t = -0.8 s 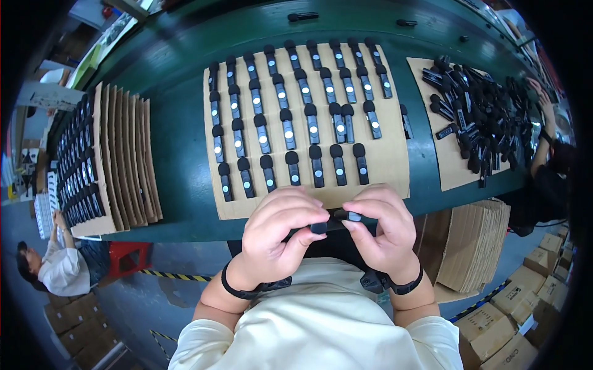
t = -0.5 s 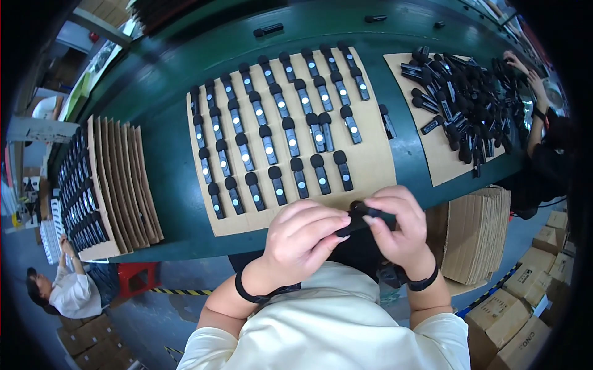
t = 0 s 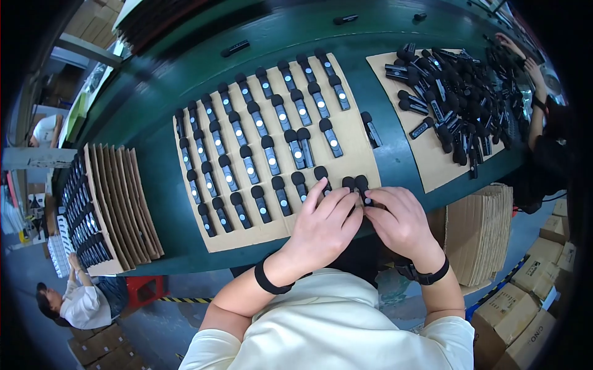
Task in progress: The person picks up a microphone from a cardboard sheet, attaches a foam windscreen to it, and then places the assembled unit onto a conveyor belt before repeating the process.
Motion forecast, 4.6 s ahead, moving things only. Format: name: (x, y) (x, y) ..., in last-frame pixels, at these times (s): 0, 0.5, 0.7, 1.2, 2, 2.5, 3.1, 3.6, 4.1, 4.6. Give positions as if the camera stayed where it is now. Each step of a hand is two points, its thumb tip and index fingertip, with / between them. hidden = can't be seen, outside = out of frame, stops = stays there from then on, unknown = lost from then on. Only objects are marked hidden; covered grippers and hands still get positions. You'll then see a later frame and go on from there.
black microphone with foam windscreen: (350, 190) (343, 179) stops
black microphone with foam windscreen: (365, 191) (360, 170) stops
black microphone with foam windscreen: (372, 129) (372, 129) (372, 129) (373, 122) (353, 129) stops
black microphone with foam windscreen: (235, 48) (235, 48) (235, 48) (235, 48) (235, 48) (235, 48) (235, 48) (116, 83) (374, 184) (424, 175)
black microphone with foam windscreen: (346, 19) (346, 19) (346, 19) (346, 19) (346, 19) (346, 19) (346, 19) (227, 20) (443, 150) (469, 182)
black microphone with foam windscreen: (420, 17) (420, 17) (420, 17) (420, 17) (420, 17) (420, 17) (339, 4) hidden hidden hidden
left hand: (351, 218)/(357, 209) (348, 207)/(354, 194) (352, 209)/(356, 195) (335, 240)/(339, 229) (233, 241)/(229, 235) (140, 166)/(135, 159) (163, 103)/(159, 89) (159, 105)/(154, 102) (355, 196)/(354, 184) (401, 175)/(403, 165)
right hand: (375, 212)/(373, 207) (367, 196)/(366, 184) (380, 178)/(383, 163) (379, 134)/(384, 121) (361, 137)/(367, 130) (384, 90)/(387, 83) (342, 17)/(345, 14) (282, 38)/(281, 34) (438, 160)/(440, 150) (438, 177)/(445, 163)

